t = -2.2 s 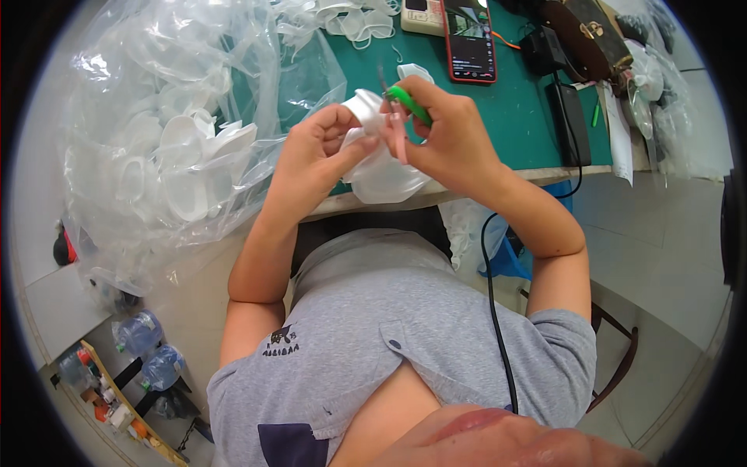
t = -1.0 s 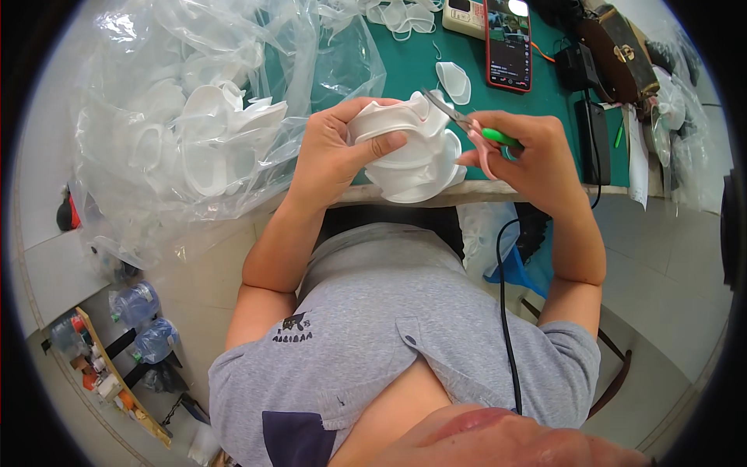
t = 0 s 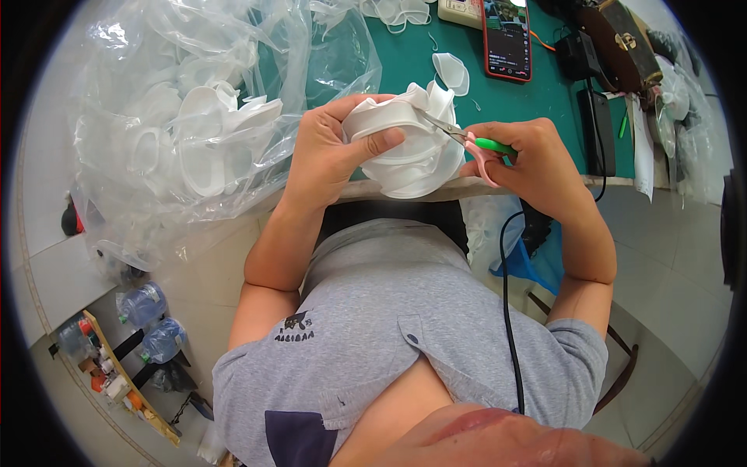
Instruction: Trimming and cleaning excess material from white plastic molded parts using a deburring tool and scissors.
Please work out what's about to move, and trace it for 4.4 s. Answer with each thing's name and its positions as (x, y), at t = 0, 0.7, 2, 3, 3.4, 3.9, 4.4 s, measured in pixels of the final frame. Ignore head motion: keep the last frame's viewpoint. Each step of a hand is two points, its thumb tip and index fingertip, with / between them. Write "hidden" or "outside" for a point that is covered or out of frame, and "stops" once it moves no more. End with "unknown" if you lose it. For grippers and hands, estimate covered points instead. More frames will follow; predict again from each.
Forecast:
pink-handled scissors: (465, 139) (501, 100) (485, 52) (466, 35) (610, 46) (541, 58) (530, 132)
green-handled deburring tool: (490, 145) (513, 107) (492, 53) (482, 35) (591, 64) (528, 96) (542, 130)
white molded goggle body: (406, 146) (409, 137) (409, 120) (390, 117) (415, 96) (369, 109) (369, 109)
white molded ring frame: hidden hidden (418, 81) (429, 73) (516, 38) (472, 98) (417, 107)
left hand: (403, 136)/(398, 102) (409, 126)/(400, 97) (243, 85)/(264, 83) (370, 110)/(371, 94) (329, 73)/(333, 65) (453, 144)/(452, 70) (412, 117)/(429, 92)
right hand: (477, 157)/(472, 138) (471, 127)/(481, 116) (451, 69)/(461, 56) (431, 44)/(435, 17) (601, 37)/(584, 23) (536, 58)/(497, 46) (529, 143)/(539, 135)

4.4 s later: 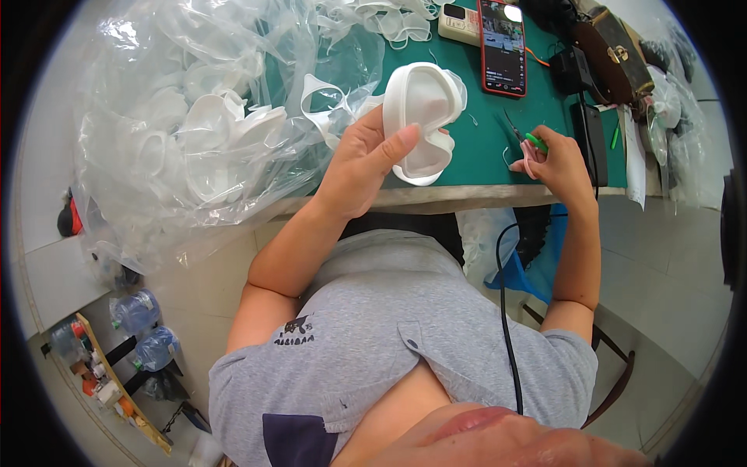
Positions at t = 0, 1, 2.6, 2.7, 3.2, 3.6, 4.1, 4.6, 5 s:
green-handled deburring tool: (536, 142) (519, 124) (554, 144) (547, 156) (510, 126) (586, 109) (594, 90) (509, 89) (489, 175)
white molded ring frame: (418, 120) (424, 120) (413, 142) (416, 141) (432, 142) (458, 162) (456, 146) (424, 167) (413, 150)
translucent white plastic scrap strip: hidden hidden hidden hidden (472, 127) (537, 86) (533, 71) (442, 102) (433, 130)
left hand: (414, 130)/(430, 107) (387, 122)/(402, 91) (416, 154)/(430, 123) (417, 150)/(432, 121) (401, 131)/(442, 140) (366, 156)/(437, 175) (422, 164)/(446, 172) (394, 114)/(449, 134) (379, 120)/(410, 125)
right hand: (523, 156)/(533, 148) (500, 134)/(492, 126) (517, 127)/(500, 120) (508, 130)/(495, 120) (472, 110)/(470, 100) (574, 83)/(550, 70) (575, 58)/(561, 46) (478, 79)/(455, 72) (446, 135)/(455, 105)

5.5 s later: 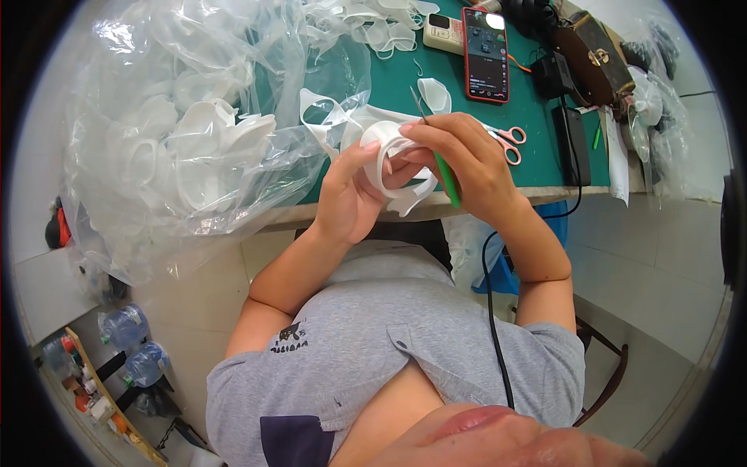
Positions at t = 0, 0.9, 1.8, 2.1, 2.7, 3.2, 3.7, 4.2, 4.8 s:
pink-handled scissors: (503, 138) (503, 138) (503, 138) (503, 138) (503, 138) (503, 138) (502, 138) (465, 164) (464, 172)
green-handled deburring tool: (444, 169) (477, 164) (456, 173) (447, 186) (458, 50) (543, 91) (522, 153) (494, 165) (492, 169)
white molded ring frame: (394, 163) (418, 167) (404, 166) (404, 170) (399, 183) (398, 191) (401, 194) (400, 206) (402, 212)
translucent white plastic scrap strip: (428, 145) (431, 161) (417, 176) (419, 166) (400, 25) (397, 60) stops
left hand: (367, 140)/(399, 134) (397, 158)/(420, 141) (388, 139)/(410, 136) (393, 136)/(408, 134) (379, 141)/(416, 136) (391, 155)/(405, 155) (398, 148)/(419, 163) (403, 166)/(419, 180) (405, 174)/(434, 181)
right hand: (422, 159)/(415, 136) (442, 151)/(449, 139) (420, 164)/(423, 154) (418, 164)/(426, 156) (423, 33)/(417, 22) (521, 67)/(510, 56) (526, 155)/(515, 131) (509, 164)/(477, 134) (511, 165)/(475, 137)

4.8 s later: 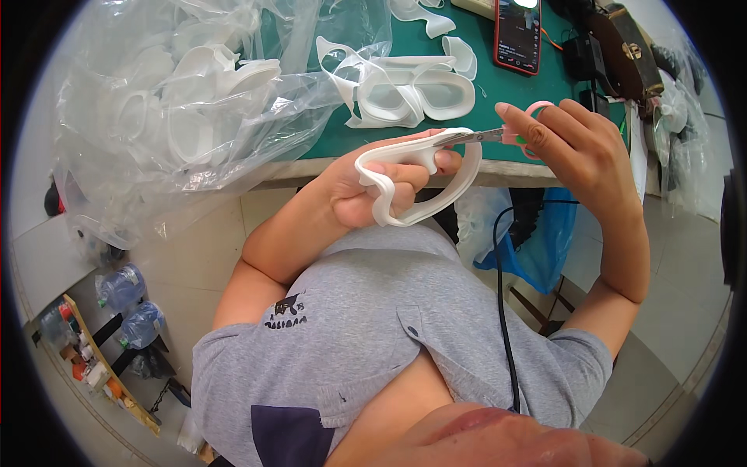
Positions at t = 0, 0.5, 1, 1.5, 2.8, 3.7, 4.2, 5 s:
pink-handled scissors: (500, 135) (529, 107) (526, 121) (540, 109) stops
green-handled deburring tool: (521, 140) (552, 118) (541, 121) (542, 135) (496, 108) (524, 67) (474, 103) (477, 103)
white molded goggle body: (412, 92) (412, 92) (412, 92) (412, 92) (439, 112) (371, 66) (381, 86) (385, 85)
white molded ring frame: (418, 175) (415, 170) (414, 166) (467, 177) hidden hidden hidden hidden
left hand: (424, 132)/(457, 144) (418, 132)/(448, 139) (410, 128)/(446, 134) (483, 138)/(489, 141) (409, 89)/(420, 76) (296, 39)/(327, 18) (318, 44)/(358, 30) (316, 40)/(364, 27)
right hand: (540, 140)/(508, 101) (548, 118)/(529, 77) (532, 130)/(548, 136) (527, 160)/(527, 135) (480, 122)/(477, 109) (510, 63)/(503, 62) (444, 117)/(451, 103) (454, 110)/(459, 105)

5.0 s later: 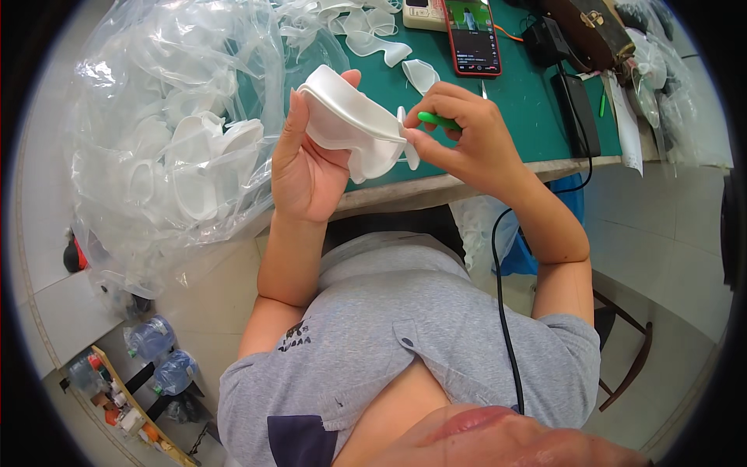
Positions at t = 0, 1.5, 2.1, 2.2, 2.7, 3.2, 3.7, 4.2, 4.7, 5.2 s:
green-handled deburring tool: (437, 120) (492, 102) (432, 148) (432, 142) (441, 123) (465, 98) (448, 138) (435, 126) stops
white molded goggle body: (351, 124) (389, 107) (382, 110) (387, 112) (385, 114) (386, 122) (390, 130) (383, 129) stops
left hand: (279, 100)/(319, 77) (379, 141)/(371, 92) (375, 142)/(382, 114) (382, 149)/(380, 110) (385, 144)/(380, 97) (373, 142)/(370, 94) (373, 128)/(381, 97) (372, 128)/(370, 96) stops
right hand: (416, 133)/(420, 127) (468, 104)/(472, 106) (413, 167)/(408, 147) (409, 164)/(406, 144) (410, 142)/(416, 138) (441, 104)/(451, 102) (418, 145)/(414, 135) (399, 145)/(398, 142) stops

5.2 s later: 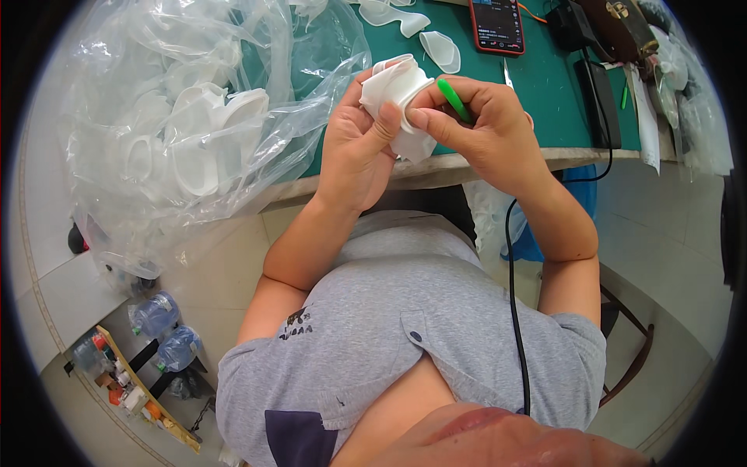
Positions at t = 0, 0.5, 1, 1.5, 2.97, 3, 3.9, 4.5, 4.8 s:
green-handled deburring tool: (452, 98) (454, 95) (446, 94) (469, 84) (477, 101) (478, 99) (544, 72) (506, 103) (506, 58)
white molded goggle body: (399, 105) (401, 108) (399, 110) (412, 123) (400, 96) (403, 96) (409, 109) (418, 120) (419, 131)
left hand: (391, 99)/(392, 64) (391, 96)/(397, 66) (396, 101)/(397, 67) (380, 97)/(403, 69) (404, 114)/(395, 70) (403, 113)/(398, 70) (404, 109)/(407, 75) (431, 126)/(426, 110) (428, 145)/(430, 119)
right hand: (416, 119)/(419, 120) (416, 112)/(416, 112) (413, 115)/(413, 112) (442, 88)/(443, 90) (431, 130)/(436, 122) (432, 125)/(436, 116) (567, 43)/(511, 58) (458, 107)/(459, 89) (472, 68)/(464, 67)

